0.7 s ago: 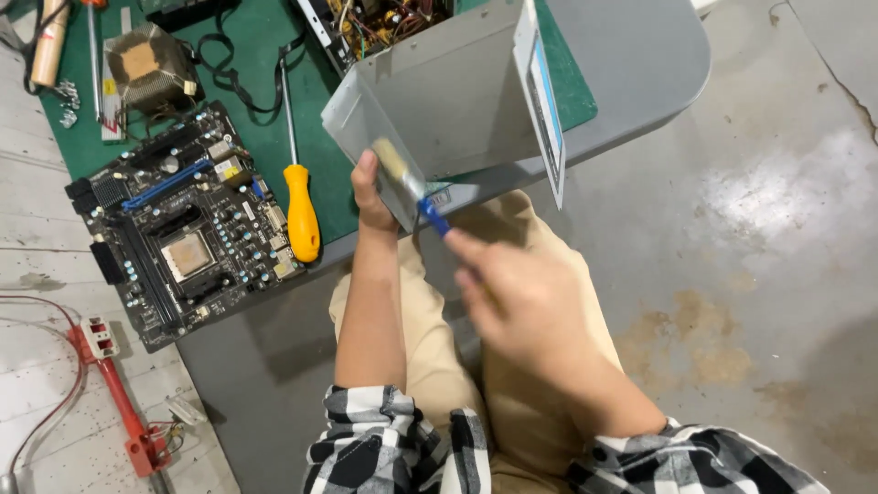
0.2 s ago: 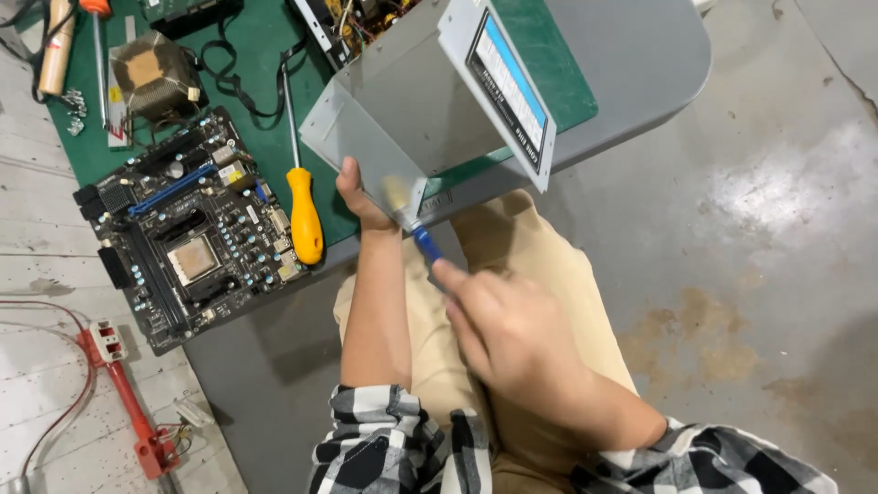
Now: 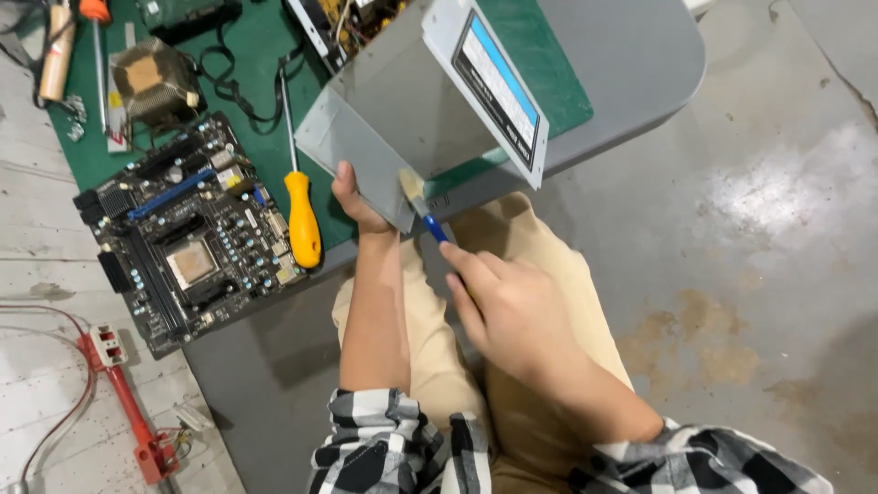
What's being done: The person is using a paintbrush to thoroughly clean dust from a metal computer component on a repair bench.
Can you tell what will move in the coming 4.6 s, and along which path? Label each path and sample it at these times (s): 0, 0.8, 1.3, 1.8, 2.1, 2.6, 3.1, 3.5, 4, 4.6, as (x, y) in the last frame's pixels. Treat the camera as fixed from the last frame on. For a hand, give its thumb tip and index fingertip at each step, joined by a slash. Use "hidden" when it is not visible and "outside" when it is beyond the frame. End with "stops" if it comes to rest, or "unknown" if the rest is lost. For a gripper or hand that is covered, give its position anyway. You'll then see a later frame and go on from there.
gray metal power supply cover: (418, 103) (443, 108) (405, 109) (408, 98) (407, 99) (410, 97) (360, 92) (227, 130) (342, 120) (405, 83)
paintbrush with blue and yellow handle: (434, 226) (530, 215) (529, 233) (468, 196) (466, 215) (473, 212) (582, 162) (476, 230) (447, 278) (719, 93)
left hand: (333, 162)/(372, 124) (369, 168)/(381, 139) (320, 147)/(348, 112) (325, 130)/(353, 105) (321, 130)/(352, 104) (324, 133)/(354, 106) (271, 162)/(291, 114) (192, 252)/(157, 220) (244, 201)/(269, 140) (337, 136)/(354, 105)
right hand: (449, 282)/(443, 251) (567, 255)/(552, 230) (566, 273)/(550, 245) (502, 222)/(491, 200) (511, 230)/(490, 213) (514, 223)/(494, 206) (618, 183)/(601, 169) (526, 274)/(487, 243) (487, 299)/(459, 289) (731, 172)/(740, 136)

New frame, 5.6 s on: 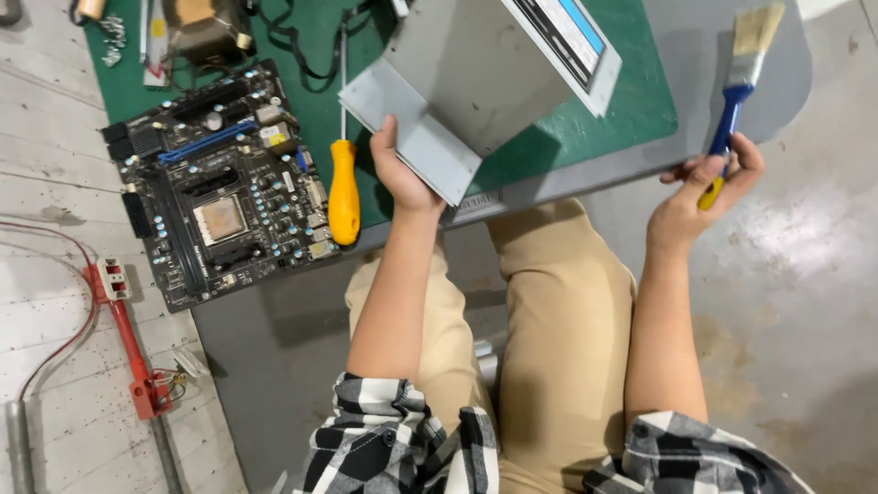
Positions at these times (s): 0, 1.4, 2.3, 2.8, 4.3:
gray metal power supply cover: (473, 75) (480, 79) (484, 93) (553, 138) (534, 122)
paintbrush with blue and yellow handle: (734, 107) (732, 149) (464, 158) (519, 152) (508, 179)
left hand: (390, 123)/(415, 93) (372, 133)/(409, 89) (383, 136)/(417, 102) (459, 197)/(453, 78) (444, 182)/(434, 94)
right hand: (722, 160)/(729, 142) (702, 174)/(698, 169) (485, 204)/(486, 180) (521, 242)/(540, 210) (530, 238)/(530, 213)

